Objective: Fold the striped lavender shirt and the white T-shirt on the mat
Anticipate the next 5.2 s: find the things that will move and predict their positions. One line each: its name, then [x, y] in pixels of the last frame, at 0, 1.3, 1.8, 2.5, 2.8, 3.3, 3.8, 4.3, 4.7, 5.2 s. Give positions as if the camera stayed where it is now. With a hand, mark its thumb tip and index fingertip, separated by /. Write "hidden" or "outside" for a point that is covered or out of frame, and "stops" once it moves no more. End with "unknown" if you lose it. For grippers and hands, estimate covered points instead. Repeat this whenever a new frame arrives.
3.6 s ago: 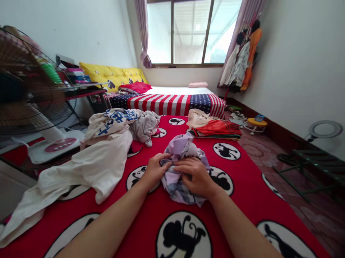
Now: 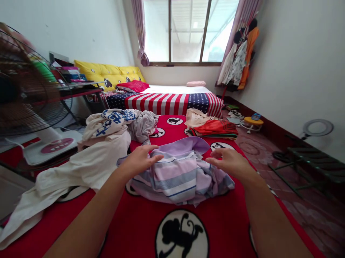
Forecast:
striped lavender shirt: [179, 173] [189, 182] [186, 176] [183, 168] [184, 171] [186, 176] [184, 155] [181, 157] [188, 165] [186, 209]
left hand: [160, 155]/[159, 150] [114, 122]/[113, 113] [162, 149]/[162, 143] [168, 165]/[165, 153] [162, 185]/[165, 174] [144, 201]/[151, 204] [159, 164]/[163, 165] [175, 203]/[178, 178] [132, 183]/[137, 183] outside/[118, 255]

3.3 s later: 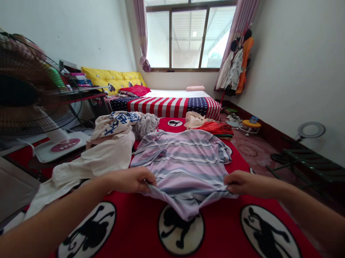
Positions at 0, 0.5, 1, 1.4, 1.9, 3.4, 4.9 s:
striped lavender shirt: [185, 168] [183, 151] [180, 152] [187, 157] [184, 196] [186, 204] [188, 203]
left hand: [149, 188]/[154, 191] [161, 159]/[165, 160] [175, 193]/[178, 171] [138, 172]/[142, 173] [112, 244]/[127, 232] [147, 222]/[153, 215] unknown
right hand: [224, 184]/[229, 189] [212, 160]/[208, 159] [210, 159]/[206, 159] [290, 155]/[288, 153] [251, 213]/[245, 211] [262, 257]/[247, 243] [234, 164]/[234, 164]

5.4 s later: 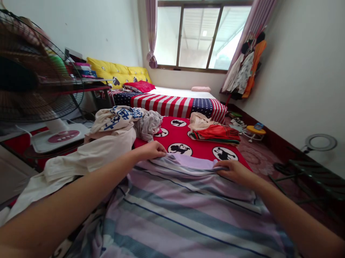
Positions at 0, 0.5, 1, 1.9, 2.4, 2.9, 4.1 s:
striped lavender shirt: [191, 211] [189, 200] [186, 203] [187, 194] [188, 191] [188, 192] [187, 202]
left hand: [167, 154]/[167, 156] [168, 145]/[171, 141] [138, 153]/[146, 152] [174, 140]/[170, 141] [178, 144]/[175, 132] [176, 143]/[173, 137] [135, 227]/[146, 217]
right hand: [217, 169]/[212, 167] [222, 159]/[220, 152] [246, 180]/[243, 174] [208, 152]/[209, 150] [211, 145]/[222, 139] [216, 145]/[221, 144] [249, 239]/[236, 233]

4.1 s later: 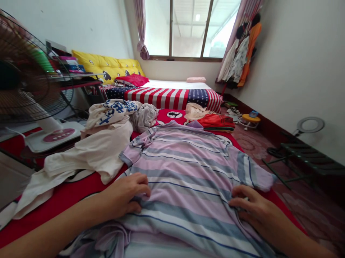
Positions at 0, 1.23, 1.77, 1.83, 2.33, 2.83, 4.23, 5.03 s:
striped lavender shirt: [186, 186] [188, 178] [190, 184] [191, 184] [189, 181] [189, 183] [192, 181] [189, 175]
left hand: [139, 209]/[148, 200] [180, 212]/[187, 205] [195, 159]/[192, 147] stops
right hand: [240, 210]/[229, 207] [211, 238]/[203, 230] [250, 162]/[254, 158] [250, 166]/[255, 164] [239, 165]/[238, 162] [245, 169]/[251, 172] [259, 164]/[259, 164] [221, 137]/[223, 137]

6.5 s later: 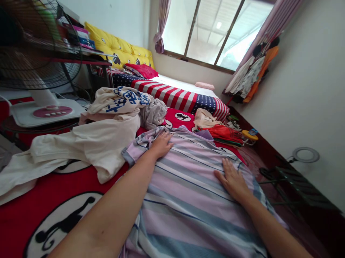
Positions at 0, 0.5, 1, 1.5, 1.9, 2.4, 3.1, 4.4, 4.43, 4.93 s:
striped lavender shirt: [189, 192] [191, 202] [191, 202] [191, 202] [187, 200] [200, 206] [185, 199] [229, 235] [228, 235] [188, 201]
left hand: [172, 143]/[175, 135] [184, 154]/[185, 144] [185, 156]/[185, 146] [174, 143]/[174, 141] [139, 152]/[133, 150] [138, 124]/[129, 126] [116, 121]/[110, 118] [196, 147]/[197, 134] [197, 151]/[199, 138] [120, 191]/[108, 191]
right hand: [216, 170]/[221, 159] [204, 188]/[207, 169] [190, 179]/[194, 162] [187, 169]/[189, 157] unknown

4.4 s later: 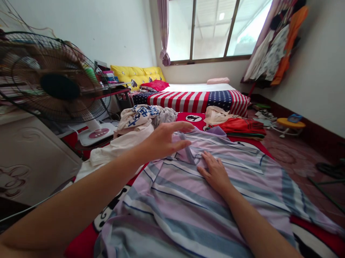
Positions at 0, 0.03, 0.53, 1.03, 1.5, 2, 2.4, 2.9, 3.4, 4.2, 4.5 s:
striped lavender shirt: [197, 193] [196, 194] [197, 191] [191, 188] [185, 189] [210, 192] [215, 190] [214, 181] [210, 170] [209, 168] [207, 167]
left hand: [188, 141]/[191, 131] [189, 143]/[192, 134] [142, 183]/[134, 184] [137, 184]/[128, 185] [139, 178]/[134, 181] [190, 223]/[193, 218] [201, 163]/[207, 158] [197, 160]/[191, 148] stops
right hand: [200, 166]/[200, 154] [201, 165]/[201, 154] [202, 163]/[202, 154] [183, 139]/[185, 142] [186, 118]/[183, 116] [214, 133]/[212, 131] [214, 150]/[216, 143] [229, 147]/[225, 148] [188, 135]/[186, 135] [197, 129]/[199, 130] [194, 129]/[195, 129]

